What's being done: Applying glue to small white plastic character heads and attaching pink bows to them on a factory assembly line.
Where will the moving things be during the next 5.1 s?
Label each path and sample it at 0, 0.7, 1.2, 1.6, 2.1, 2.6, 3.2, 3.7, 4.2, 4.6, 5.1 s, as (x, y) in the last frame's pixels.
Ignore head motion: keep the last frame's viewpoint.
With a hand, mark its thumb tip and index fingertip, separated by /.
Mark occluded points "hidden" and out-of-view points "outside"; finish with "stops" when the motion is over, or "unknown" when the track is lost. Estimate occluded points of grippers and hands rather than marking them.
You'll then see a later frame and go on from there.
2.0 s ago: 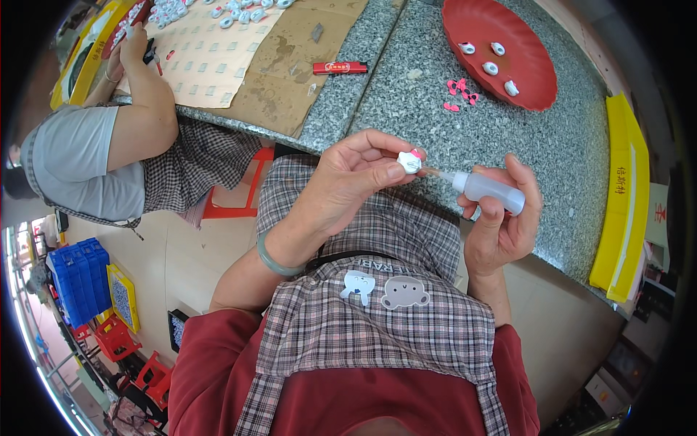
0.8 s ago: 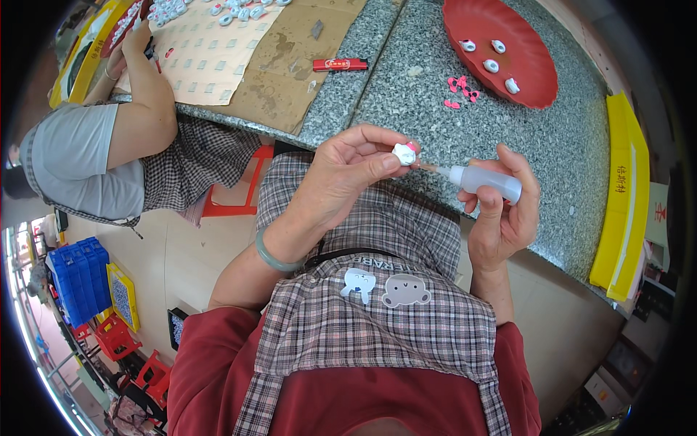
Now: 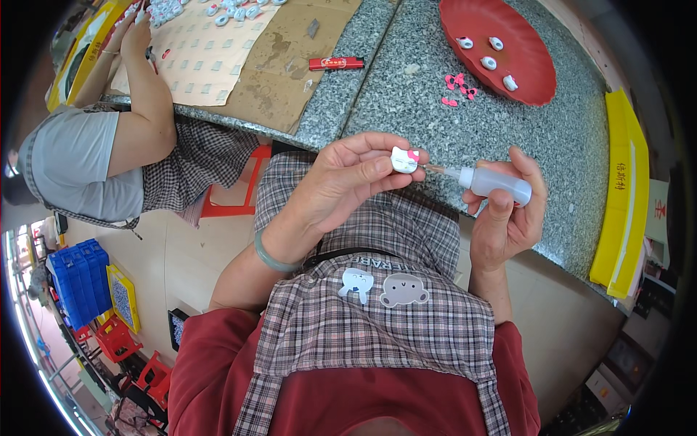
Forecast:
translucent glue bottle: (493, 184) (490, 187) (485, 186) (486, 188) (501, 159) (488, 124) (454, 101) (481, 107) (453, 108) (484, 123) (459, 162)
white plastic cat head: (405, 160) (398, 156) (401, 160) (403, 164) (394, 156) (393, 154) (391, 155) (389, 156) (388, 156) (387, 155) (398, 157)
pink and black bow-shaped piece: (449, 102) (449, 102) (449, 102) (449, 102) (449, 102) (449, 102) (449, 102) (449, 102) (448, 113) (447, 121) (419, 164)
left hand: (390, 157)/(408, 141) (381, 150)/(401, 139) (384, 153)/(405, 140) (384, 157)/(407, 144) (379, 151)/(398, 139) (377, 151)/(395, 139) unknown
right hand: (502, 191)/(514, 150) (494, 194)/(510, 152) (490, 188)/(503, 150) (491, 197)/(504, 150) (494, 157)/(506, 131) (471, 122)/(480, 112) (447, 106)/(453, 95) (468, 111)/(467, 100) (448, 109)/(452, 100) (457, 124)/(455, 121) (431, 165)/(429, 160)

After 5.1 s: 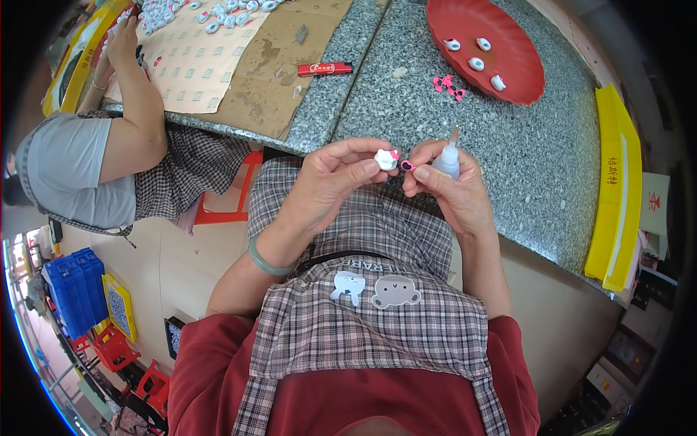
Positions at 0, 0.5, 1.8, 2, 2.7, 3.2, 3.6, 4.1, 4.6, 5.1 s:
translucent glue bottle: (448, 162) (437, 166) (428, 178) (424, 183) (429, 188) (441, 171) (438, 170) (446, 173) (524, 96) (511, 126)
white plastic cat head: (387, 159) (390, 166) (388, 163) (388, 165) (391, 169) (399, 171) (395, 158) (413, 146) (508, 77) (505, 81)
pink and black bow-shaped piece: (406, 166) (394, 172) hidden hidden hidden (401, 178) (407, 168) (416, 155) hidden hidden
left hand: (375, 163)/(387, 145) (381, 170)/(390, 151) (379, 166)/(386, 150) (380, 169)/(387, 152) (384, 173)/(392, 156) (386, 172)/(398, 155) (388, 163)/(396, 146) (399, 151)/(405, 129) (300, 70)/(305, 59) (248, 28)/(254, 13)
right hand: (419, 167)/(418, 161) (406, 175)/(414, 164) (395, 171)/(400, 157) (392, 176)/(399, 163) (395, 177)/(402, 166) (409, 169)/(409, 163) (403, 164)/(409, 154) (412, 163)/(423, 141) (508, 82)/(517, 74) (495, 108)/(500, 94)

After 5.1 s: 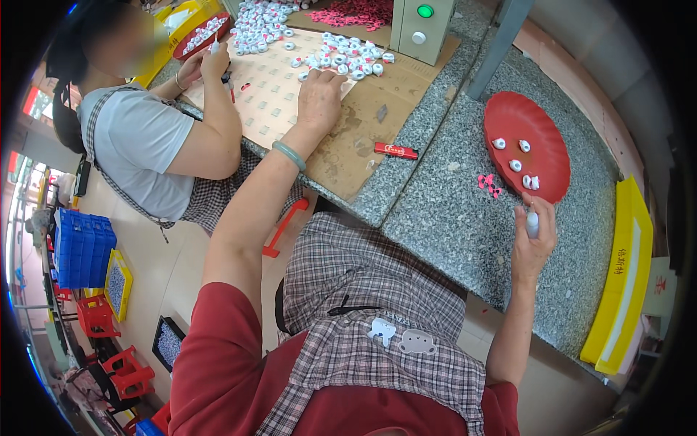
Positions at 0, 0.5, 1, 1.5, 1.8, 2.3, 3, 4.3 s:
translucent glue bottle: (533, 223) (499, 243) (508, 252) (506, 258) (502, 262) (498, 264) (496, 263) hidden
white plastic cat head: hidden (412, 179) (436, 226) (439, 234) (439, 237) (438, 238) (435, 234) (436, 240)
left hand: (335, 89)/(343, 77) (404, 174)/(421, 162) (428, 228)/(444, 209) (431, 241)/(445, 221) (434, 245)/(444, 224) (435, 247)/(444, 227) (432, 244)/(439, 223) (428, 242)/(442, 225)
right hand: (523, 208)/(529, 196) (501, 238)/(503, 224) (510, 251)/(514, 232) (512, 256)/(523, 227) (506, 264)/(525, 231) (498, 267)/(522, 234) (496, 266)/(518, 236) unknown

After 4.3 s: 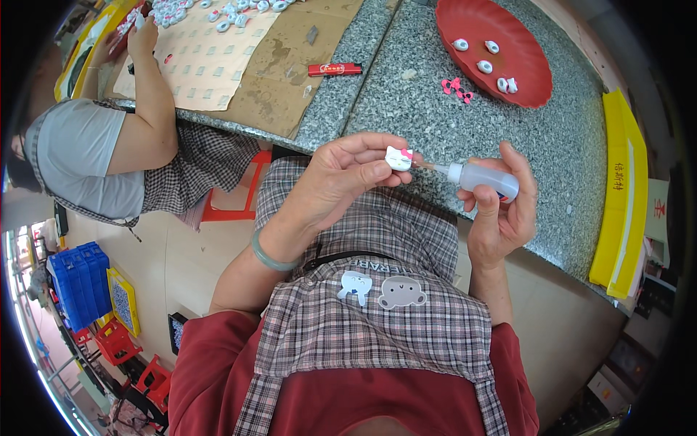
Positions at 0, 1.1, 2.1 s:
translucent glue bottle: hidden (479, 176) (473, 102)

